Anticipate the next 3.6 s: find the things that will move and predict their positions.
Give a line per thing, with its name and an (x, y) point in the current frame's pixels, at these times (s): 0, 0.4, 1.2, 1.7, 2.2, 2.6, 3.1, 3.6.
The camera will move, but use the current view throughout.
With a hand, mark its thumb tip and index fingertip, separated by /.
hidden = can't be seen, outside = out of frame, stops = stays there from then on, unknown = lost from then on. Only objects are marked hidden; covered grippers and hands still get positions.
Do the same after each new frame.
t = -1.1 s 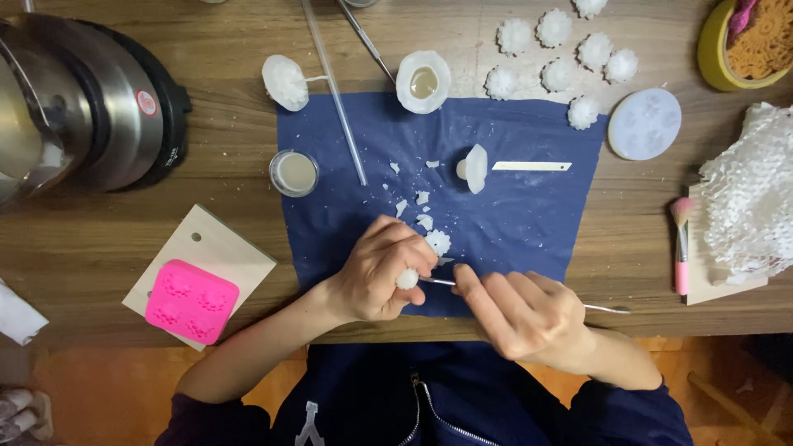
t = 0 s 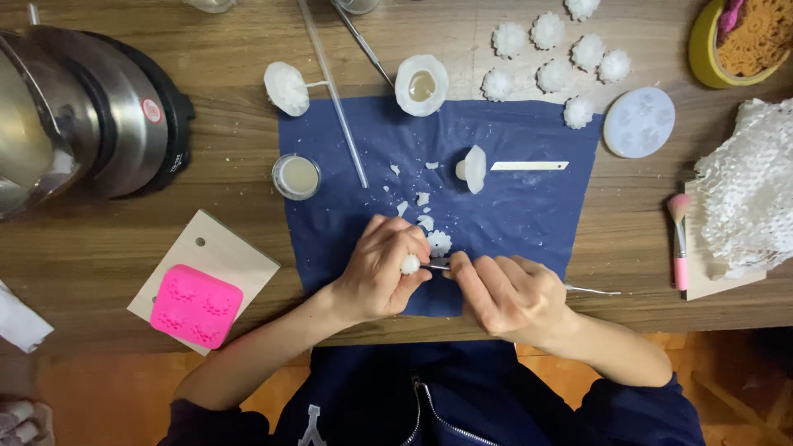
small white wax flower candle: (410, 264) (407, 265) (388, 231) (373, 236) (360, 256) (374, 245) (377, 246) (391, 252)
thin metal carving tool: (445, 269) (440, 270) (467, 233) (453, 247) (439, 261) (446, 255) (449, 258) (464, 248)
left hand: (431, 278)/(423, 261) (427, 278)/(420, 263) (392, 239)/(410, 219) (368, 245)/(392, 244) (359, 269)/(387, 254) (372, 253)/(388, 252) (376, 253)/(390, 254) (390, 253)/(406, 256)
right hand: (477, 281)/(463, 260) (466, 277)/(455, 263) (474, 240)/(491, 223) (473, 251)/(473, 241) (458, 264)/(455, 253) (465, 263)/(467, 247) (469, 264)/(469, 249) (468, 247)/(481, 236)

